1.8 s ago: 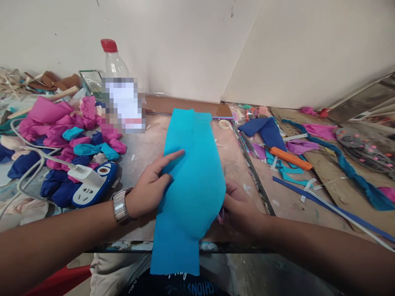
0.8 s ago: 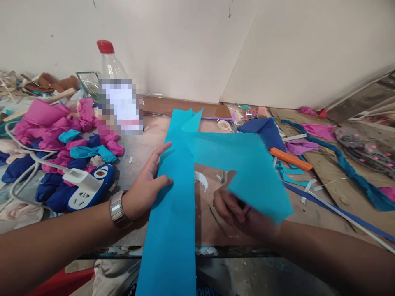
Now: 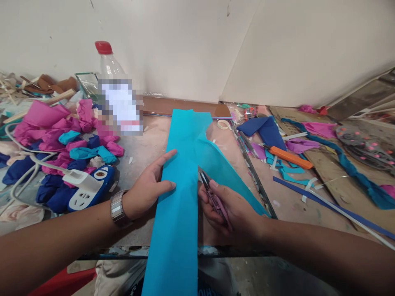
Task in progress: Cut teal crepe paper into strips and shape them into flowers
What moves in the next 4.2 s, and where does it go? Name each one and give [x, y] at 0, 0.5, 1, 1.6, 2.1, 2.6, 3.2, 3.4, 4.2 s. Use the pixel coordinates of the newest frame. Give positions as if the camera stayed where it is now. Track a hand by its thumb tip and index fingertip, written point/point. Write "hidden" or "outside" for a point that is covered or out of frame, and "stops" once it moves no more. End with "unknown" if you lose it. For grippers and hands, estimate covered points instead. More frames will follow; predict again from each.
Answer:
pink thread snips: [214, 197] [207, 197] [205, 194] [203, 205] [204, 197] [203, 204] [200, 208] [198, 204] [198, 203]
left hand: [180, 182]/[177, 150] [182, 178]/[175, 150] [181, 175]/[165, 143] [179, 174]/[179, 158] [179, 177]/[186, 173] [180, 180]/[182, 170] [176, 180]/[188, 178] [173, 179]/[193, 179] [165, 176]/[189, 175]
right hand: [208, 176]/[202, 198] [201, 179]/[199, 193] [200, 183]/[201, 201] [200, 201]/[195, 212] [199, 190]/[198, 205] [200, 194]/[193, 201] [194, 194]/[193, 211] [193, 204]/[192, 208] [196, 203]/[192, 210]

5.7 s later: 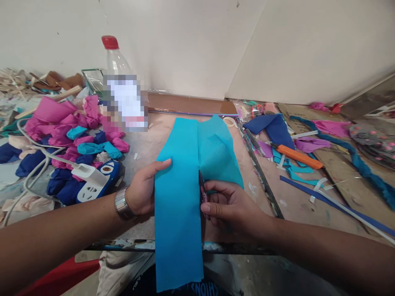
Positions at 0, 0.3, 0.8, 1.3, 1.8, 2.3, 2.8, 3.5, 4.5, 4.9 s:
teal crepe paper sheet: [187, 183] [186, 183] [184, 183] [187, 185] [186, 185] [185, 185] [186, 183] [182, 182] [183, 186] [180, 187]
pink thread snips: [203, 195] [201, 196] [200, 197] [203, 191] [203, 193] [204, 193] [206, 192] [205, 191] [204, 192] [211, 206]
left hand: [173, 159]/[194, 168] [170, 162]/[191, 168] [168, 162]/[191, 166] [172, 166]/[194, 170] [172, 166]/[191, 168] [172, 168]/[188, 164] [173, 168]/[182, 160] [165, 157]/[186, 152] [168, 147]/[182, 146] [163, 145]/[172, 141]
right hand: [200, 207]/[200, 194] [198, 208]/[199, 192] [196, 208]/[197, 193] [201, 201]/[197, 192] [202, 199]/[199, 196] [202, 200]/[200, 196] [204, 197]/[197, 192] [203, 196]/[197, 192] [200, 192]/[197, 194] [212, 215]/[205, 208]

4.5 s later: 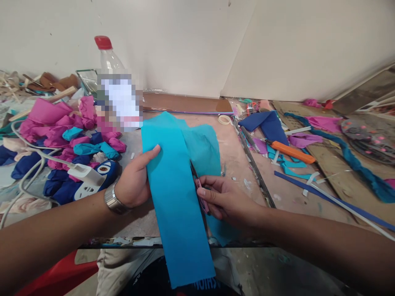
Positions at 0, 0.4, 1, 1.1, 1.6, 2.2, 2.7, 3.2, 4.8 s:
teal crepe paper sheet: [179, 183] [176, 184] [189, 189] [190, 190] [192, 194] [181, 190] [181, 188] [179, 190] [178, 189]
pink thread snips: [199, 188] [205, 201] [226, 155] [225, 153] [225, 147] [216, 209] [205, 206] [201, 202] [197, 197]
left hand: [163, 145]/[177, 144] [158, 144]/[168, 139] [169, 157]/[172, 150] [173, 160]/[173, 153] [168, 153]/[170, 148] [163, 151]/[178, 148] [158, 152]/[174, 144] [160, 153]/[175, 145] [161, 157]/[195, 163]
right hand: [195, 188]/[193, 190] [206, 209]/[200, 204] [222, 154]/[216, 158] [222, 151]/[215, 156] [222, 143]/[217, 149] [223, 219]/[205, 213] [203, 214]/[196, 211] [197, 212]/[189, 211] [192, 205]/[198, 200]

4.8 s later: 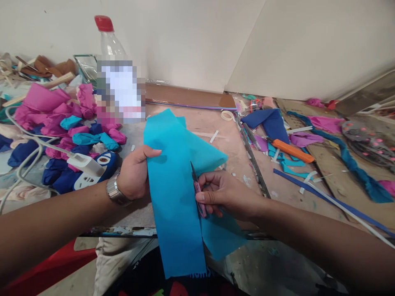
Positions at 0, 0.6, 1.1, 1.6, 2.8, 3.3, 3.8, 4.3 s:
left hand: [164, 149]/[198, 158] [164, 150]/[191, 146] [163, 147]/[185, 141] [162, 149]/[185, 143] [167, 159]/[197, 160] [168, 161]/[194, 162] [166, 156]/[196, 160] [167, 157]/[199, 163]
right hand: [194, 198]/[199, 194] [192, 193]/[198, 191] [194, 201]/[200, 195] [196, 195]/[200, 193] [195, 193]/[199, 191] [194, 189]/[197, 189] [194, 195]/[199, 192] [195, 195]/[200, 192]

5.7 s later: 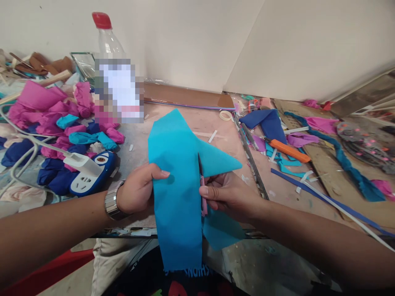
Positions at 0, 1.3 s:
left hand: [174, 173]/[199, 179] [169, 147]/[196, 157]

